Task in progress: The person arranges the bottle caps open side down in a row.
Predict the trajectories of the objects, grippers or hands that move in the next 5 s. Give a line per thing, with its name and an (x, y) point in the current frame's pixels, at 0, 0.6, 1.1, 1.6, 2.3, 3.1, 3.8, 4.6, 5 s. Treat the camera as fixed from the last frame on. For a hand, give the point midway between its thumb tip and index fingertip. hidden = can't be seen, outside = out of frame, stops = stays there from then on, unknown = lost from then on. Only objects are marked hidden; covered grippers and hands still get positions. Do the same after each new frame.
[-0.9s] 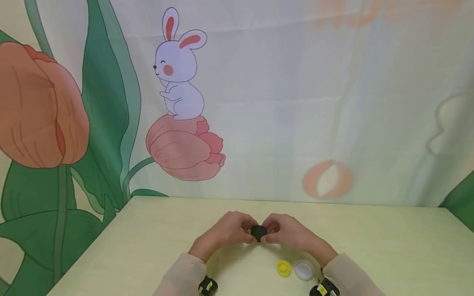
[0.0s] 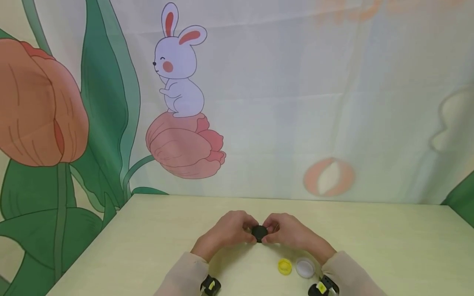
bright yellow bottle cap: (284, 266) (284, 266) (284, 266) (284, 266) (284, 266) (284, 266) (285, 266) (283, 257) (281, 246)
left hand: (255, 229) (255, 228) (255, 228) (254, 221) (265, 236) (277, 254) (276, 256) (276, 250) (275, 240)
right hand: (261, 229) (261, 229) (261, 229) (263, 225) (275, 230) (285, 251) (284, 257) (281, 250) (279, 241)

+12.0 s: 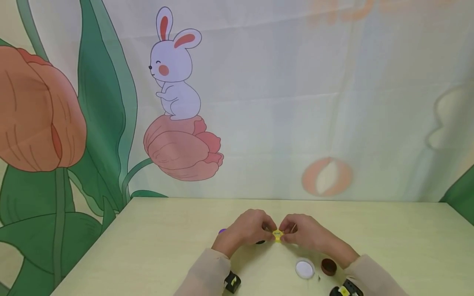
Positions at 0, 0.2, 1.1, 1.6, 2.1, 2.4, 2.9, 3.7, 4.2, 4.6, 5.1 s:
white bottle cap: (305, 268) (305, 268) (305, 268) (305, 268) (305, 268) (305, 268) (304, 269) (301, 261) (298, 250) (296, 244) (296, 241)
left hand: (272, 229) (272, 229) (275, 224) (282, 231) (287, 245) (289, 252) (291, 255) (291, 252) (291, 241) stops
right hand: (277, 228) (277, 229) (278, 228) (283, 232) (298, 243) (304, 251) (303, 256) (301, 253) (299, 245) (298, 241) (300, 237)

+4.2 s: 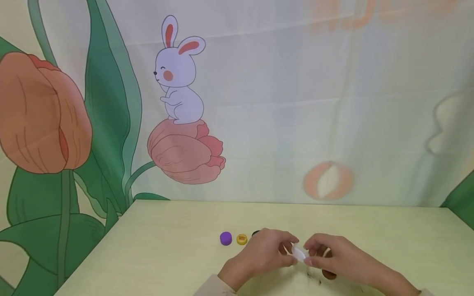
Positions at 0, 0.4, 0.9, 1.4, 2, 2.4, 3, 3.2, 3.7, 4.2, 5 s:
white bottle cap: (299, 253) (297, 247) (297, 244) (301, 242) (301, 241) (301, 240) (301, 240) (301, 239) (295, 233) (296, 221) (299, 231)
left hand: (292, 244) (292, 240) (291, 240) (293, 238) (295, 233) (295, 235) (294, 236) (294, 235) (289, 229) (290, 218) (291, 229)
right hand: (300, 249) (299, 244) (301, 240) (302, 237) (303, 236) (299, 233) (298, 235) (298, 235) (293, 229) (294, 218) (295, 227)

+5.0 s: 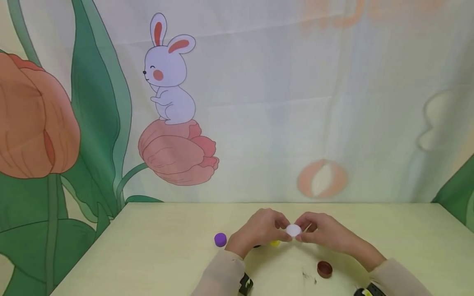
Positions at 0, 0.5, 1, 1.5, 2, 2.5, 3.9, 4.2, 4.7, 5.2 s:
left hand: (286, 228) (284, 231) (284, 233) (284, 232) (284, 232) (285, 232) (309, 251) (311, 256) stops
right hand: (290, 227) (289, 231) (290, 233) (291, 233) (291, 232) (291, 232) (316, 252) (318, 257) stops

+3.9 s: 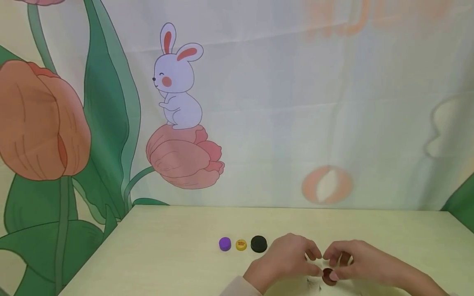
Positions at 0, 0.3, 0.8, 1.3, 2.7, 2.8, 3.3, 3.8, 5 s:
brown bottle cap: (330, 276) (330, 275) (329, 274) (326, 270) (321, 245) stops
left hand: (313, 256) (316, 261) (316, 264) (315, 263) (312, 240) (311, 240) (312, 238) stops
right hand: (321, 257) (323, 263) (323, 266) (321, 263) (318, 242) (317, 241) (318, 240) (319, 241) (316, 238)

